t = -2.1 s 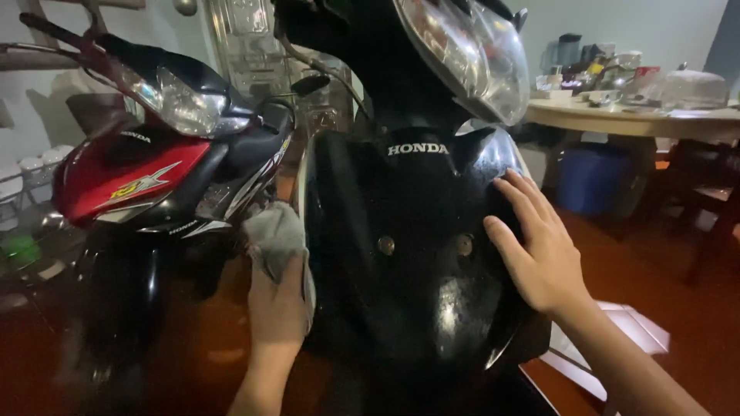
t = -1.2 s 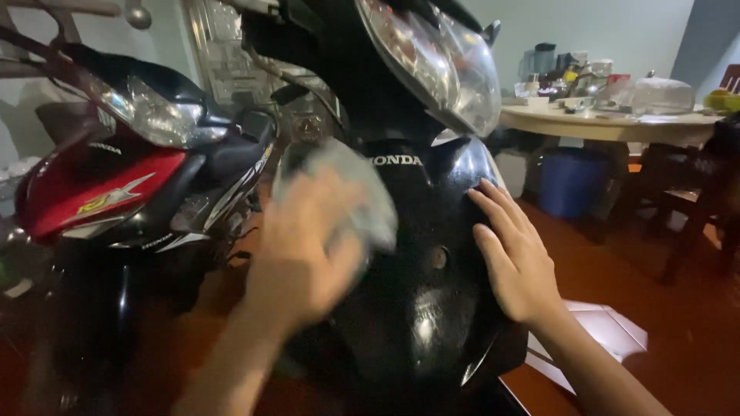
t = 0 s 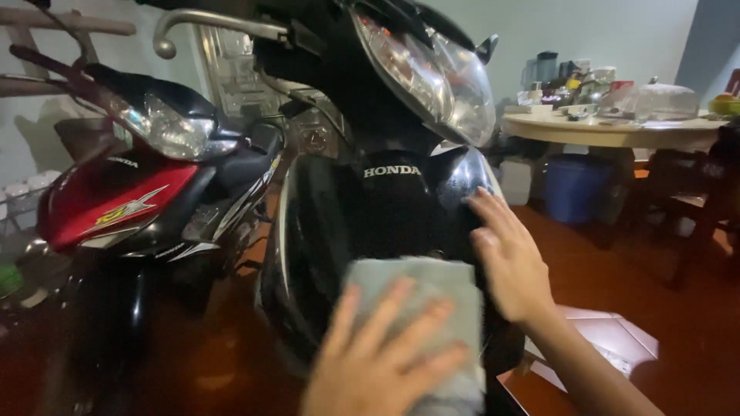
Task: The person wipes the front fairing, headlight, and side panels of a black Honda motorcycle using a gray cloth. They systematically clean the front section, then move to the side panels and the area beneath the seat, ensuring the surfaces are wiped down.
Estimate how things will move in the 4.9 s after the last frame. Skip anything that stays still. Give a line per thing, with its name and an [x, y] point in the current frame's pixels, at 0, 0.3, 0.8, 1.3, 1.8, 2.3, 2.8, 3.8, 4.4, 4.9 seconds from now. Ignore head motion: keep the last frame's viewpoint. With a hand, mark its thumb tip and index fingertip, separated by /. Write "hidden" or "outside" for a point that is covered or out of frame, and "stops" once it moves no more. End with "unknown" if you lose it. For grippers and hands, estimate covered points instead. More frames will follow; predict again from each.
gray cloth: [414, 324] [339, 230] [326, 225] [373, 277] [405, 314] [420, 319] [381, 260] [445, 253] [457, 198] [479, 212]
left hand: [443, 371]/[462, 349] [371, 270]/[365, 217] [357, 257]/[333, 205] [380, 364]/[409, 265] [448, 346]/[458, 325] [431, 376]/[462, 362] [402, 305]/[423, 262] [474, 317]/[491, 255] [344, 265]/[346, 229] [348, 266]/[348, 231]
right hand: [481, 233]/[470, 201] [462, 239]/[467, 198] [469, 235]/[465, 199] [464, 236]/[467, 196] [463, 240]/[468, 199] [502, 225]/[470, 201] [491, 226]/[472, 200] [513, 225]/[486, 188] [420, 205]/[450, 151] [453, 208]/[473, 165]

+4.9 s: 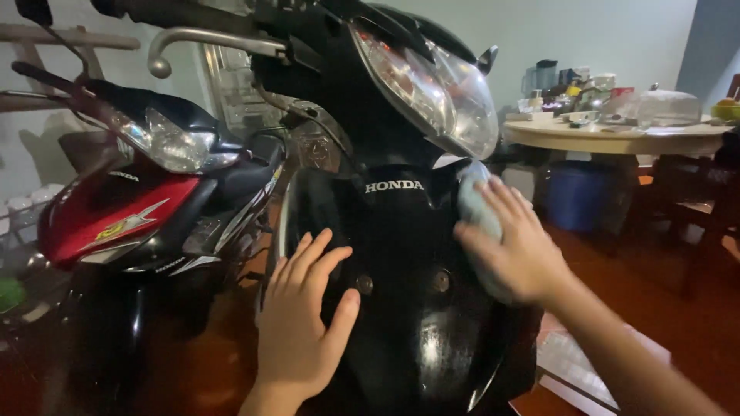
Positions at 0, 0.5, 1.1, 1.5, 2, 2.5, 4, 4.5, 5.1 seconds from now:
gray cloth: [486, 229] [502, 241] [529, 283] [490, 225] [482, 214] [490, 228] [519, 264] [483, 257] [484, 220]
right hand: [459, 226]/[479, 180] [482, 246]/[498, 197] [503, 297]/[542, 243] [460, 219]/[479, 174] [456, 212]/[471, 168] [468, 230]/[472, 181] [505, 259]/[527, 217] [454, 270]/[462, 203] [455, 223]/[470, 178]

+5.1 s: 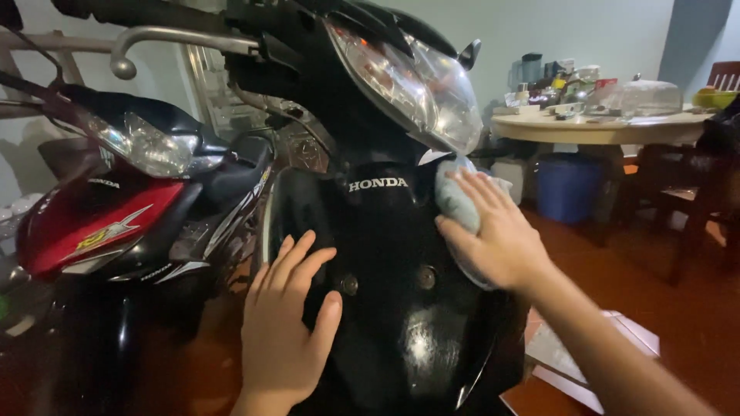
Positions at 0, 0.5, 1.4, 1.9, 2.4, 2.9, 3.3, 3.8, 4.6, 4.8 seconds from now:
gray cloth: [468, 217] [465, 228] [476, 249] [421, 339] [362, 282] [346, 296] [313, 223] [315, 220] [250, 293] [267, 284]
left hand: [332, 293]/[335, 252] [333, 293]/[336, 252] [331, 294]/[336, 252] [374, 318]/[346, 246] [393, 331]/[382, 247] [389, 356]/[356, 267] [357, 227]/[333, 192] [356, 241]/[331, 195] [271, 299]/[244, 294] unknown
right hand: [439, 221]/[453, 175] [428, 247]/[440, 191] [432, 268]/[446, 206] [475, 267]/[457, 210] [463, 265]/[441, 222] [464, 267]/[441, 222] [460, 266]/[439, 222] stops

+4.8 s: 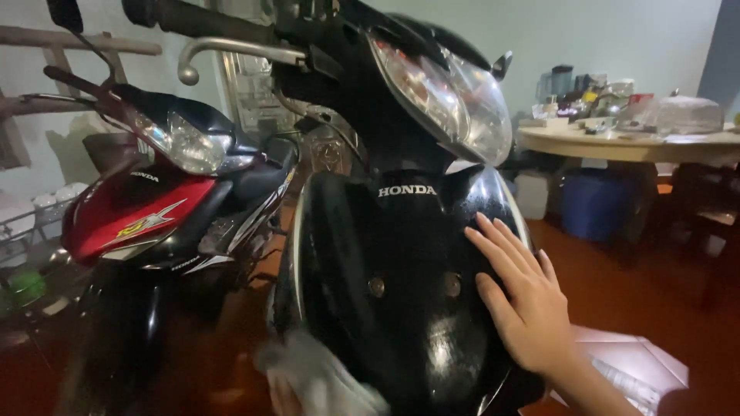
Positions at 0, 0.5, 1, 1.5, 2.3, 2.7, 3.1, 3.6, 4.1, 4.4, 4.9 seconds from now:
gray cloth: [295, 279] [343, 255] [383, 272] [438, 343] [343, 196] [373, 238] [465, 222] [408, 289] [404, 359] [326, 253] [351, 207]
right hand: [483, 274]/[467, 228] [487, 275]/[469, 229] [487, 275]/[469, 229] [493, 275]/[469, 229] [486, 275]/[469, 229] [514, 268]/[519, 212] [528, 269]/[538, 212] [489, 273]/[484, 227] [472, 282]/[475, 233] [472, 283]/[476, 234] [470, 292]/[474, 234]

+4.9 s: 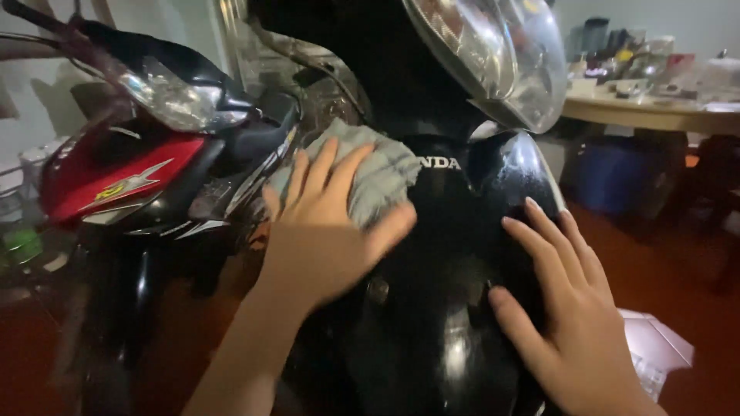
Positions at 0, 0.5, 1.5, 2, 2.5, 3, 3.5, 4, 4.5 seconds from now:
gray cloth: [349, 183] [374, 151] outside outside outside outside outside outside outside
left hand: [407, 216]/[374, 153] [414, 213]/[401, 121] outside outside outside [588, 2]/outside outside outside outside
right hand: [496, 298]/[506, 224] [493, 273]/[509, 194] [500, 57]/outside [522, 81]/outside [583, 38]/outside [612, 62]/[540, 0] [574, 93]/[519, 23] [580, 69]/[521, 15] [579, 68]/[522, 14]

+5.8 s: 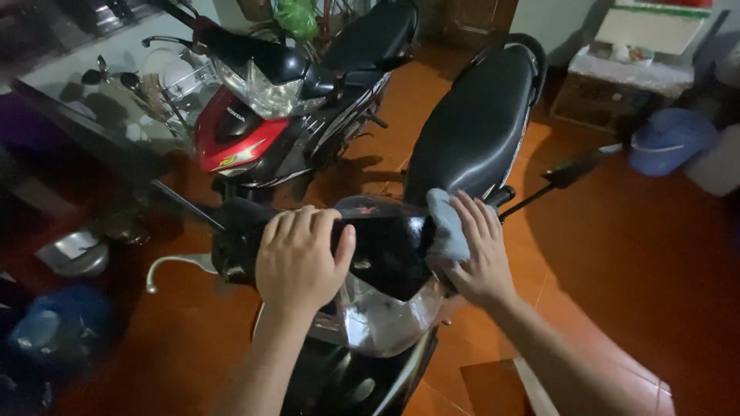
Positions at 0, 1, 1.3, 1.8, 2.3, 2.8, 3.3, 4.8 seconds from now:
gray cloth: [451, 233] [463, 268] [470, 224] [416, 246] [450, 234] [471, 244] [475, 234] [483, 239]
left hand: [352, 226]/[335, 214] [352, 230]/[335, 218] [354, 229]/[334, 217] [346, 230]/[332, 219] [345, 231]/[332, 217] [340, 229]/[332, 217] [340, 226]/[334, 216] [335, 222]/[334, 211]
right hand: [436, 268]/[455, 200] [439, 300]/[458, 242] [461, 258]/[468, 207] [409, 285]/[408, 225] [441, 284]/[442, 225] [449, 274]/[462, 223] [458, 265]/[468, 212] [465, 270]/[489, 222]

